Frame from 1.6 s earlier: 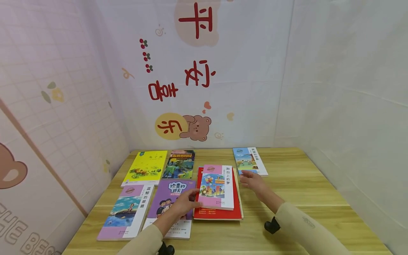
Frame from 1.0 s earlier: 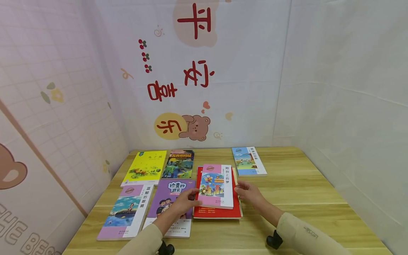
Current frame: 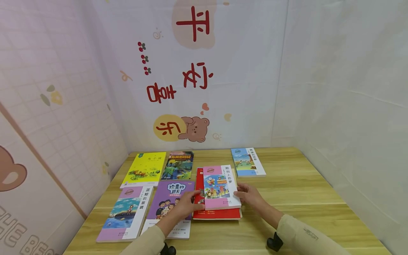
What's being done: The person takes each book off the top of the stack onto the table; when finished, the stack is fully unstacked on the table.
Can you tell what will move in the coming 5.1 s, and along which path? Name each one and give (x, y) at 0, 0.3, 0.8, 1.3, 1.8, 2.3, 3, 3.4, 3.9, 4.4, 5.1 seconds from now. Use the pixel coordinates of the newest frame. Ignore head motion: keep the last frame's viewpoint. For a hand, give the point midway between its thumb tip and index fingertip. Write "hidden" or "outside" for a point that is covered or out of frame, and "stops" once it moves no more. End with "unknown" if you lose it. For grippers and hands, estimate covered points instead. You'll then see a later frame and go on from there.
small pink and white book with colorful city illustration: (221, 187) (221, 187) (222, 187) (225, 183) (228, 177) (241, 168) (259, 161) (268, 156) (279, 158) (278, 159) (273, 162)
right hand: (235, 190) (236, 192) (236, 195) (240, 186) (245, 181) (257, 174) (275, 166) (284, 162) (295, 163) (295, 161) (292, 161)

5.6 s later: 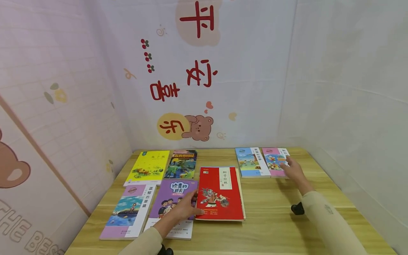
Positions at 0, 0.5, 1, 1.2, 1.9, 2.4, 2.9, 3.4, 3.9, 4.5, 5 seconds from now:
red book: (220, 193) (220, 193) (220, 193) (219, 192) (225, 194) (225, 194) (225, 194) (228, 194) (234, 198) (253, 194) (269, 195)
right hand: (285, 161) (261, 166) (246, 181) (242, 187) (240, 193) (241, 196) (240, 197) (243, 197) (251, 198) (272, 196) (290, 198)

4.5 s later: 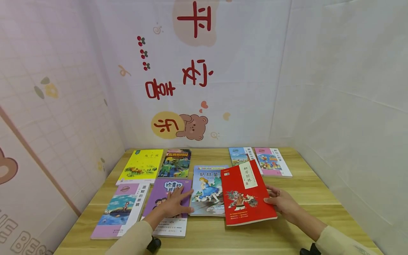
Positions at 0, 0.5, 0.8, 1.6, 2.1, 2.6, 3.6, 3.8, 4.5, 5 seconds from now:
red book: (247, 193) (262, 193) (267, 199) (260, 202) (264, 202) stops
blue fairy tale book with girl on cover: (211, 190) (211, 190) (211, 190) (211, 190) (211, 190) (211, 190) (221, 186) stops
right hand: (265, 194) (282, 196) (286, 201) (280, 207) (279, 200) (253, 191) (237, 193) (237, 193) (238, 189) (235, 190)

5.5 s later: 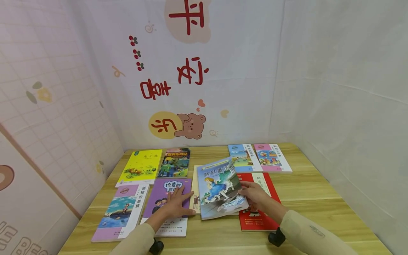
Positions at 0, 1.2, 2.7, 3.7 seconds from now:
blue fairy tale book with girl on cover: (221, 188) (249, 184) (301, 193) hidden
right hand: (240, 188) (269, 187) (330, 199) unknown

